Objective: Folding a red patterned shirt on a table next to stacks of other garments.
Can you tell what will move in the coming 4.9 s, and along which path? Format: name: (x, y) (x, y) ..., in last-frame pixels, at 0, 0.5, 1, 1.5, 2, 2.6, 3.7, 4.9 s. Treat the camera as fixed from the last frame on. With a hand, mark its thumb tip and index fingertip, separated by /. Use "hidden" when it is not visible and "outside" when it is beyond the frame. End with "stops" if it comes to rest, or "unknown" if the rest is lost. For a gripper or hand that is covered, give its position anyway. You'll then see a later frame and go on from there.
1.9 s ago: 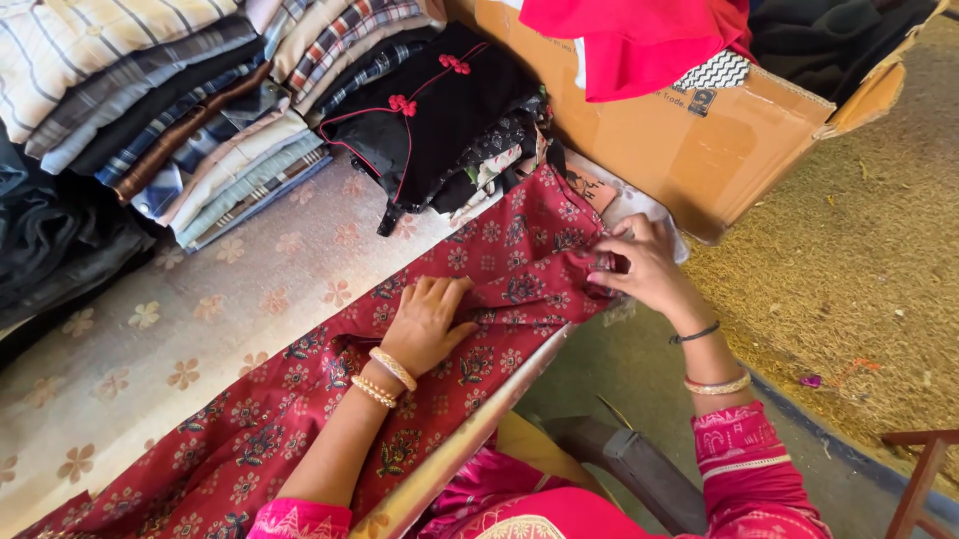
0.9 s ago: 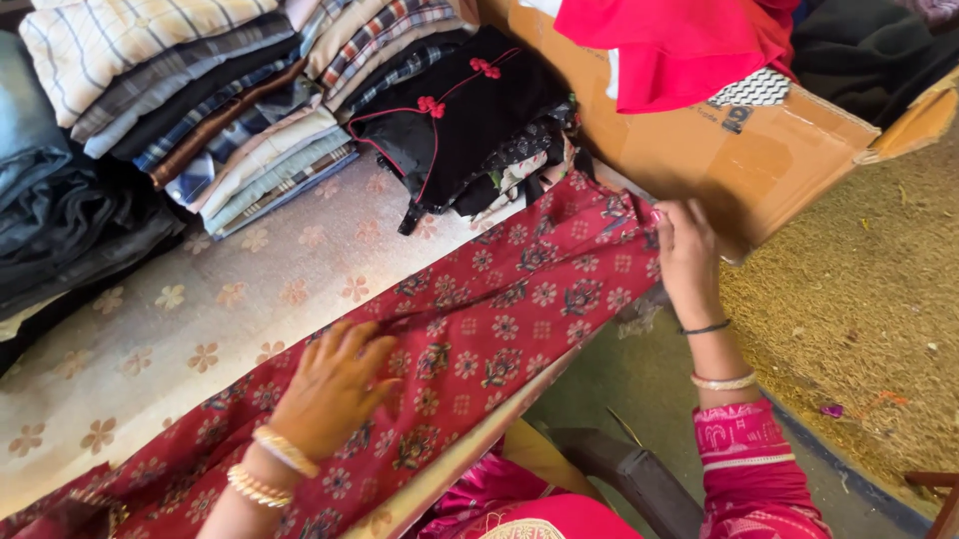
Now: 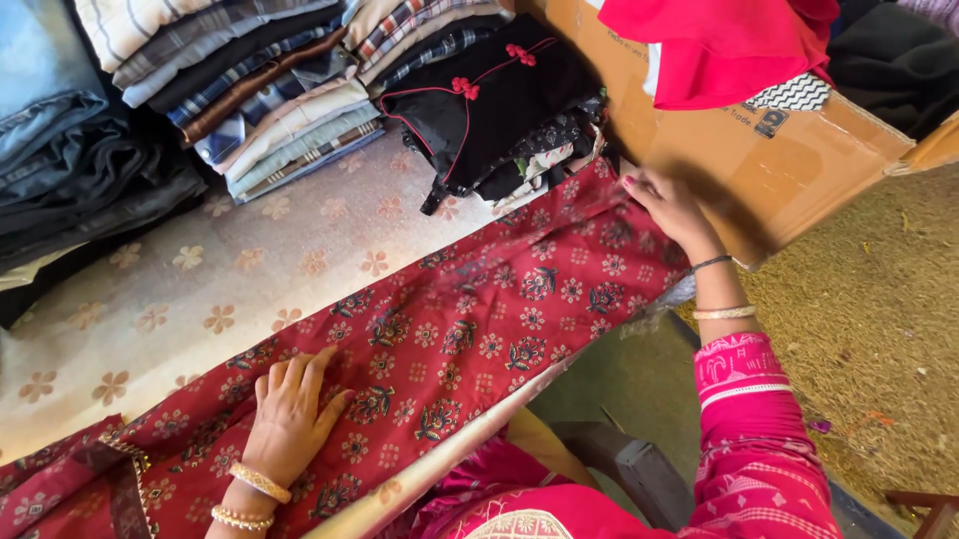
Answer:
red floral patterned shirt: (382, 359) (385, 361) (373, 375) (364, 370) (361, 380) (346, 393) (241, 474) (344, 397)
left hand: (347, 394)/(329, 346) (348, 396)/(330, 351) (348, 399)/(328, 354) (391, 446)/(368, 382) (332, 386)/(308, 361) (413, 440)/(383, 388) (170, 476)/(165, 413) (398, 373)/(374, 316)
right hand: (632, 186)/(631, 179) (613, 205)/(637, 195) (632, 208)/(628, 189) (608, 275)/(608, 237) (621, 237)/(653, 197) (635, 203)/(646, 165) (409, 316)/(394, 291) (573, 202)/(537, 178)

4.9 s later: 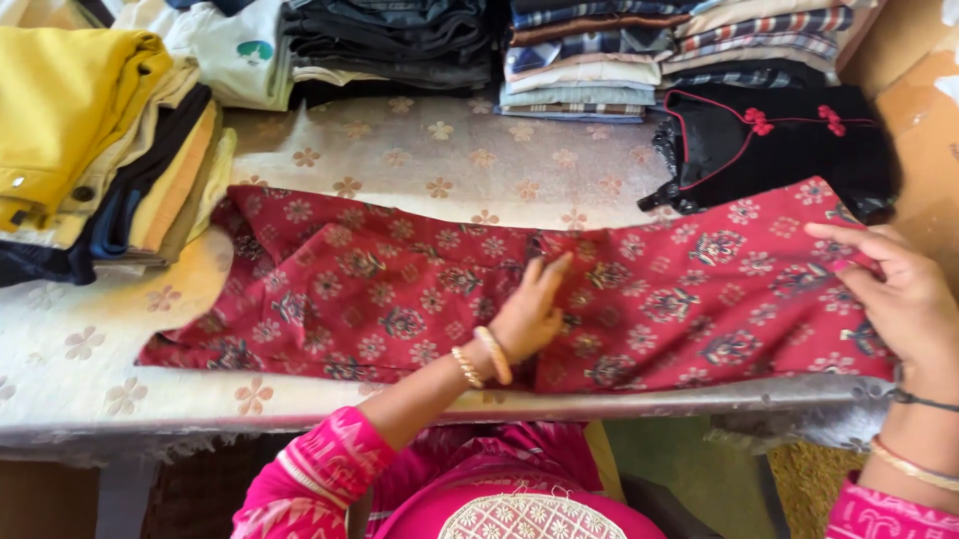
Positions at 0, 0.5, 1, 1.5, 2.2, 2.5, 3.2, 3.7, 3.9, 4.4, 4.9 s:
red floral patterned shirt: (502, 299) (515, 308) (507, 308) (493, 310) (479, 307) (494, 307) (478, 311) (477, 308) (472, 312) (429, 293) (423, 298)
left hand: (552, 311)/(566, 253) (595, 323)/(617, 254) (533, 316)/(538, 249) (508, 322)/(525, 251) (455, 297)/(456, 248) (562, 326)/(559, 264) (378, 236)/(362, 198) (351, 216)/(324, 174) (495, 293)/(489, 244) (458, 270)/(472, 240) (421, 311)/(442, 244)
right hand: (834, 271)/(818, 227) (791, 302)/(790, 269) (666, 306)/(667, 268) (693, 314)/(707, 274) (683, 308)/(697, 267) (654, 303)/(665, 258) (715, 289)/(746, 257) (743, 319)/(778, 282) (752, 320)/(770, 278) (536, 252)/(523, 208) (538, 267)/(527, 241)

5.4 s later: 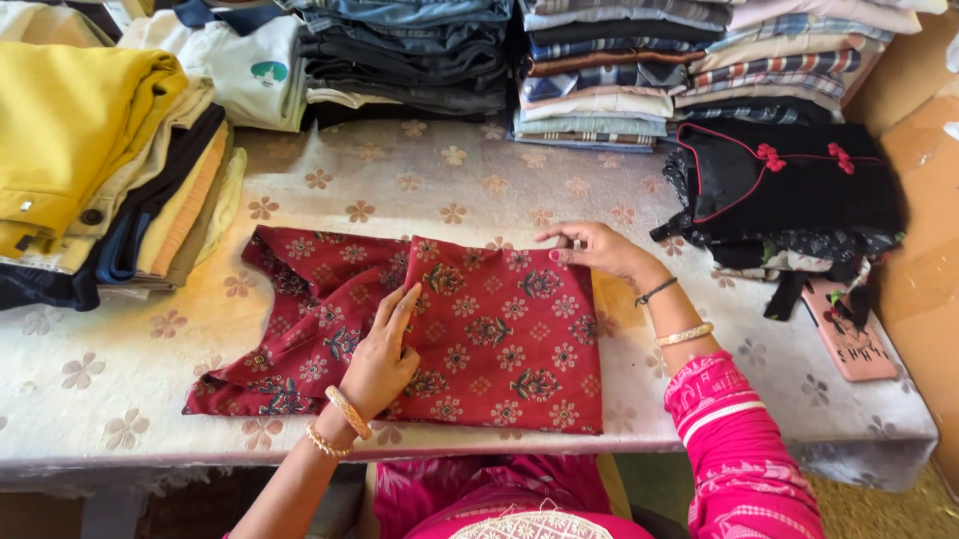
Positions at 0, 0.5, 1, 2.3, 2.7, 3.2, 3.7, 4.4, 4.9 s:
red floral patterned shirt: (420, 329) (409, 325) (406, 332) (542, 313) (479, 323) (482, 332) (486, 328) (477, 330) (518, 310)
left hand: (406, 352)/(415, 284) (514, 359)/(494, 297) (483, 344)/(456, 282) (480, 315)/(476, 282) (445, 316)/(409, 253) (415, 334)/(419, 278) (480, 410)/(473, 335) (398, 371)/(402, 317) (435, 244)/(420, 220)
right hand: (552, 261)/(537, 242) (539, 255)/(538, 244) (582, 272)/(588, 233) (663, 276)/(642, 206) (483, 319)/(458, 270) (534, 284)/(527, 250) (586, 330)/(524, 319) (537, 310)/(526, 289) (574, 240)/(561, 239)

